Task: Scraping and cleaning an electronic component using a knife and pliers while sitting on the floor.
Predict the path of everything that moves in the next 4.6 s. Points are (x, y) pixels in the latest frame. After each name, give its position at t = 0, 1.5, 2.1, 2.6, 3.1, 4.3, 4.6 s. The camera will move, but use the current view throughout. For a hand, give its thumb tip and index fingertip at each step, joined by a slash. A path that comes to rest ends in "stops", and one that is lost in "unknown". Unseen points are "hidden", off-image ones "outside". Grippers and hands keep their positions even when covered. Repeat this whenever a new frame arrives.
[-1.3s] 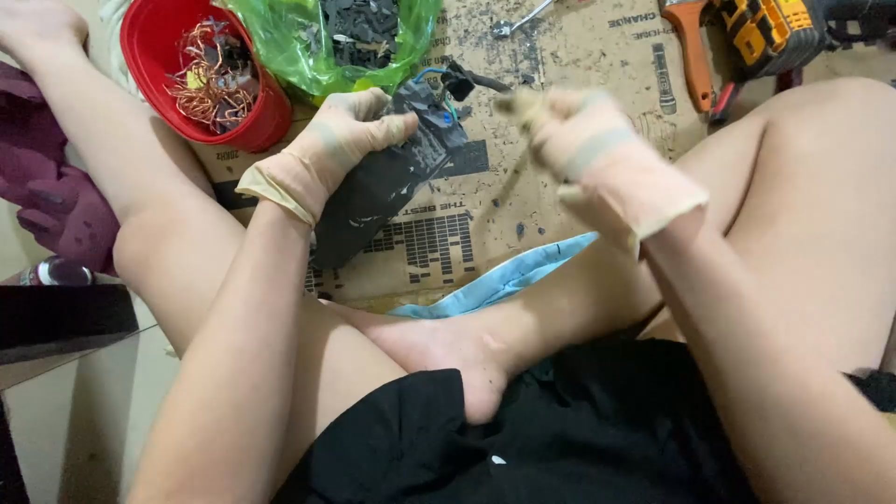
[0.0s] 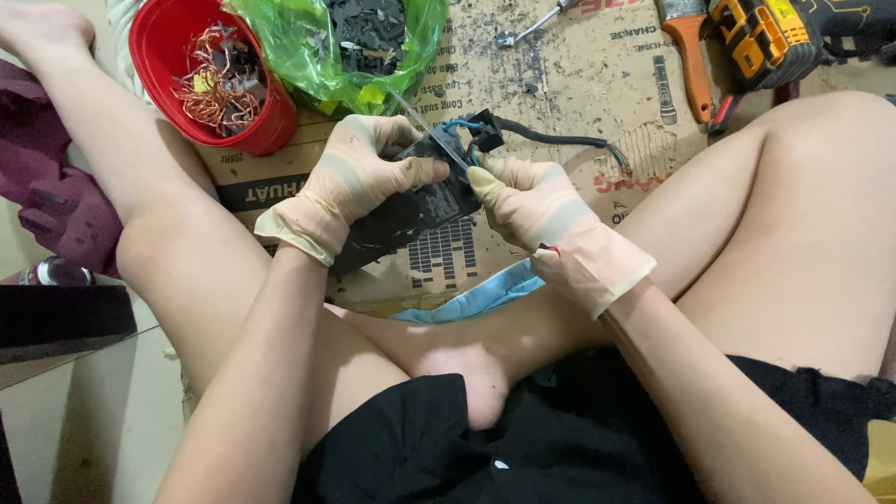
black electronic component with cable: (406, 207) (431, 219) (424, 213) (431, 214) (422, 211) (426, 201) (418, 199)
left hand: (449, 170)/(430, 157) (491, 146)/(450, 158) (460, 146)/(453, 151) (466, 148)/(448, 152) (435, 103)/(437, 159) (398, 93)/(423, 162) (377, 88)/(427, 159)
right hand: (465, 175)/(470, 177) (487, 178)/(482, 194) (474, 175)/(468, 196) (480, 184)/(470, 206) (487, 178)/(514, 167) (484, 167)/(474, 167) (490, 155)/(511, 179)

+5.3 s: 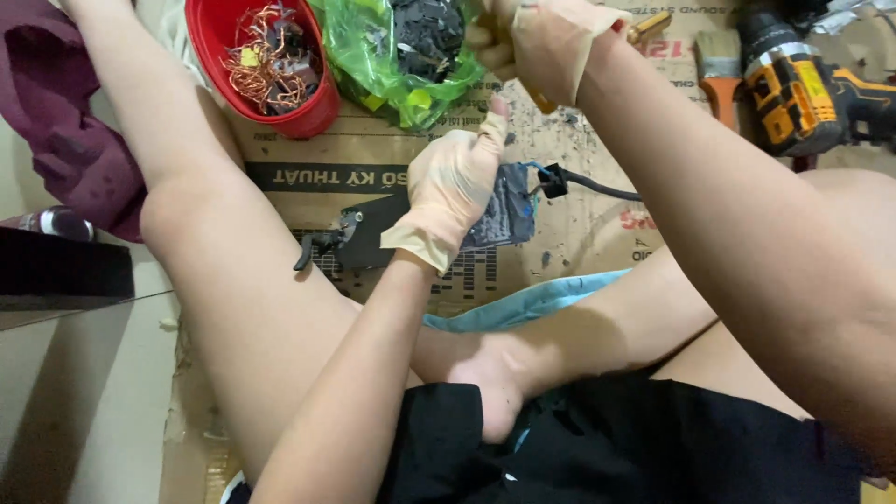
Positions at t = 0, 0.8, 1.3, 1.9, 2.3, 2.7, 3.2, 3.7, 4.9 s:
black electronic component with cable: (490, 213) (488, 209) (410, 223) (392, 227) (388, 229) (383, 234) (456, 197) (453, 198) (459, 213)
yellow-handled knife: (529, 84) (656, 122) stops
red and black pliers: hidden hidden hidden hidden hidden (796, 151) (654, 144) (631, 133) (610, 175)
orange and black cordless drill: (819, 98) (819, 98) (819, 98) (819, 98) outside outside outside stops
left hand: (504, 107)/(482, 189) (525, 123)/(497, 146) (531, 136)/(516, 158) (507, 118)/(499, 139) (505, 114)/(483, 169) (487, 112)/(479, 161) (451, 108)/(461, 127) (450, 97)/(450, 155) (501, 136)/(501, 143)
right hand: outside/(479, 26) (729, 230)/(714, 195) (758, 157)/(786, 155) (799, 181)/(845, 143) (893, 62)/(881, 55) outside (660, 164)/(662, 193) (637, 196)/(675, 175) (673, 236)/(656, 232)

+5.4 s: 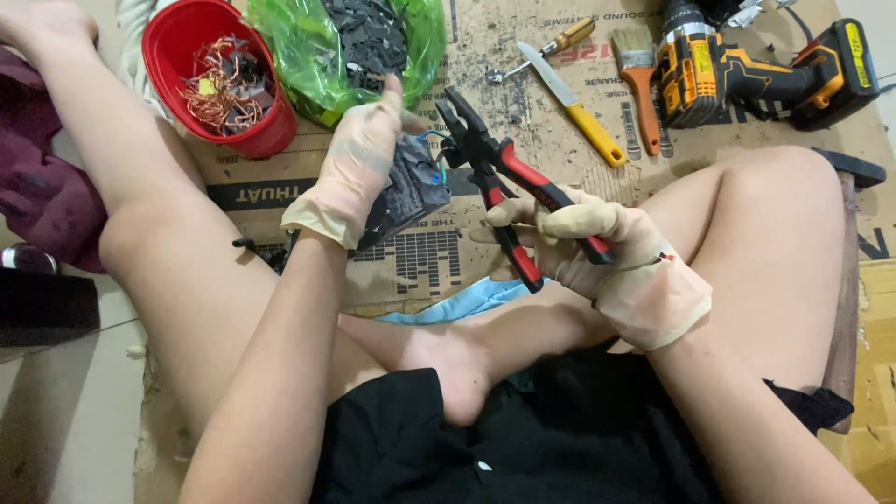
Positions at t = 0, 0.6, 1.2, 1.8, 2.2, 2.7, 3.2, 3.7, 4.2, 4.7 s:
black electronic component with cable: (398, 196) (413, 198) (331, 232) (409, 191) (409, 192) (412, 191) (413, 188) (324, 237) stops
red and black pliers: (501, 171) (480, 204) (464, 196) (476, 189) (482, 193) (472, 196) (479, 186) (445, 171) (444, 178) (443, 180)
left hand: (400, 87)/(426, 132) (368, 88)/(422, 133) (369, 88)/(420, 110) (352, 85)/(409, 109) (354, 85)/(411, 110) (353, 86)/(413, 112) (356, 83)/(412, 113) (372, 86)/(412, 149) (419, 109)/(423, 147) (413, 93)/(418, 161)
right hand: (555, 224)/(516, 197) (504, 269)/(495, 254) (483, 279)/(486, 268) (570, 240)/(538, 247) (573, 241)/(566, 261) (556, 274)/(502, 218) (562, 250)/(506, 222) (520, 212)/(486, 207) (457, 217)/(476, 188) (457, 229)/(466, 220)

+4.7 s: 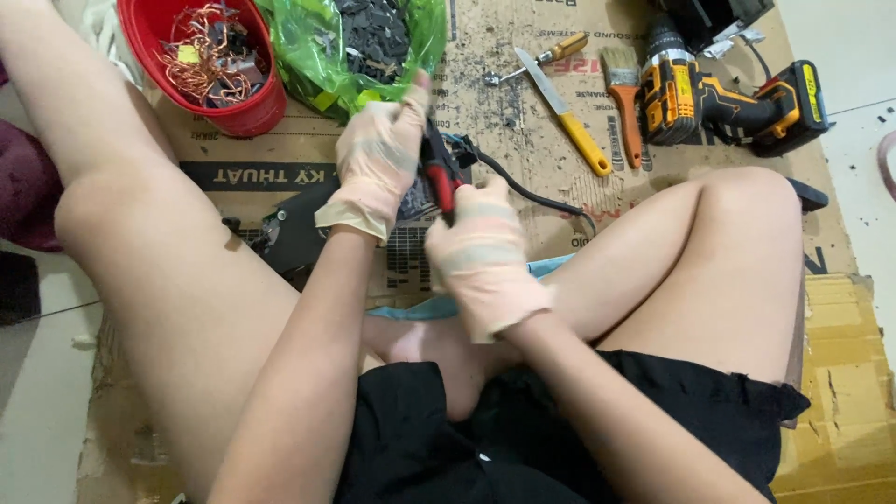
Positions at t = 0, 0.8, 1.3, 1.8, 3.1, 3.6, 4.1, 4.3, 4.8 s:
black electronic component with cable: (311, 218) (316, 220) (313, 223) (301, 226) (321, 218) stops
red and black pliers: (440, 174) (484, 202) (447, 182) (449, 169) (451, 173) (462, 196) (466, 201) (467, 197) (460, 193)
left hand: (424, 81)/(414, 152) (410, 88)/(426, 152) (403, 85)/(407, 134) (407, 88)/(430, 97) (434, 118)/(424, 118) (447, 128)/(428, 153) (447, 123)/(428, 157) (445, 123)/(423, 155) (432, 106)/(432, 115)
right hand: (450, 224)/(458, 217) (515, 258)/(503, 259) (457, 223)/(465, 231) (470, 211)/(472, 224) (461, 270)/(479, 242) (471, 232)/(481, 218) (475, 238)/(483, 218) (475, 233)/(479, 217) (441, 227)/(449, 235)

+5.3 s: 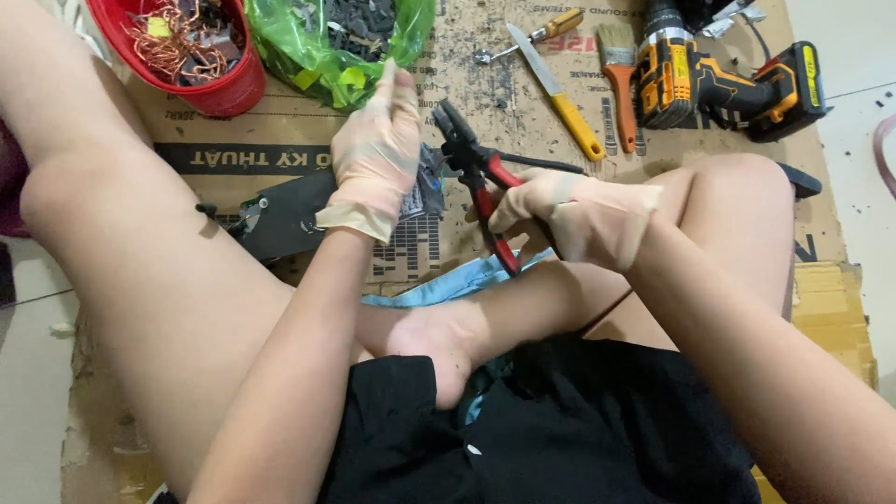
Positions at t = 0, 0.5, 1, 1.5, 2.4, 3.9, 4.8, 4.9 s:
black electronic component with cable: (311, 210) (397, 196) (396, 194) (350, 159) (352, 177) (390, 171) (330, 175) (316, 176)
red and black pliers: (484, 171) (507, 188) (548, 184) (491, 169) (486, 191) (472, 183) (460, 177) (454, 172)
left hand: (403, 83)/(393, 67) (422, 120)/(422, 127) (444, 157)/(439, 150) (395, 96)/(403, 85) (424, 143)/(414, 126) (448, 142)/(402, 109) (469, 153)/(440, 150) (463, 146)/(437, 145)
right hand: (501, 225)/(493, 210) (524, 242)/(515, 235) (570, 230)/(559, 226) (522, 203)/(508, 196) (511, 216)/(485, 186) (482, 212)/(465, 185) (481, 220)/(475, 185) (472, 218)/(478, 161)

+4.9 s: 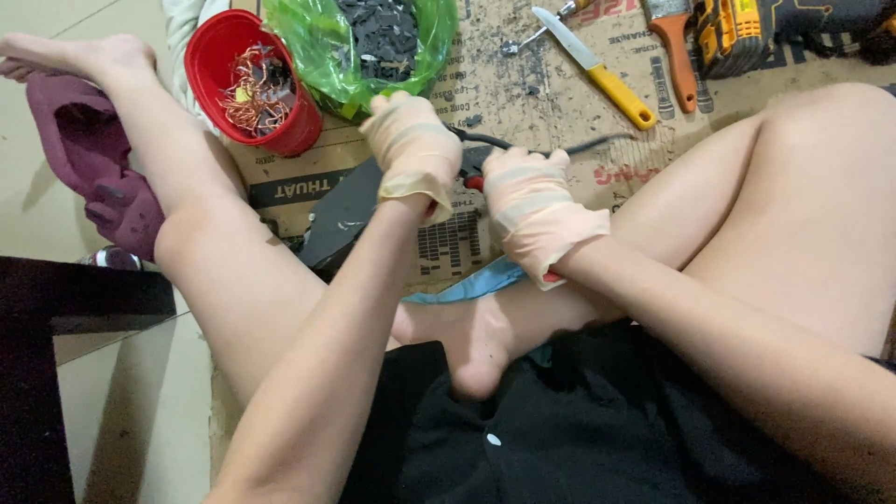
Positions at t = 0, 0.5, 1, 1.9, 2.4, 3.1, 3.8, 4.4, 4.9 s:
black electronic component with cable: (350, 210) (351, 209) (373, 180) (358, 168) (347, 170) (354, 182) (344, 191) (341, 184) (335, 179)
red and black pliers: (475, 181) (467, 182) (480, 183) (456, 185) (456, 171) (454, 173) (466, 183) (472, 165) (469, 182)
left hand: (482, 151)/(458, 156) (477, 139)/(470, 143) (407, 200)/(374, 150) (404, 178)/(380, 137) (398, 173)/(376, 133) (406, 179)/(391, 146) (409, 186)/(392, 179) (403, 181)/(381, 146) (392, 170)/(367, 140)
right hand: (498, 223)/(501, 162) (484, 219)/(477, 199) (466, 231)/(472, 179) (455, 234)/(436, 200) (447, 226)/(459, 169) (467, 208)/(471, 175) (471, 225)/(473, 201) (454, 193)/(462, 202) (460, 222)/(478, 188)

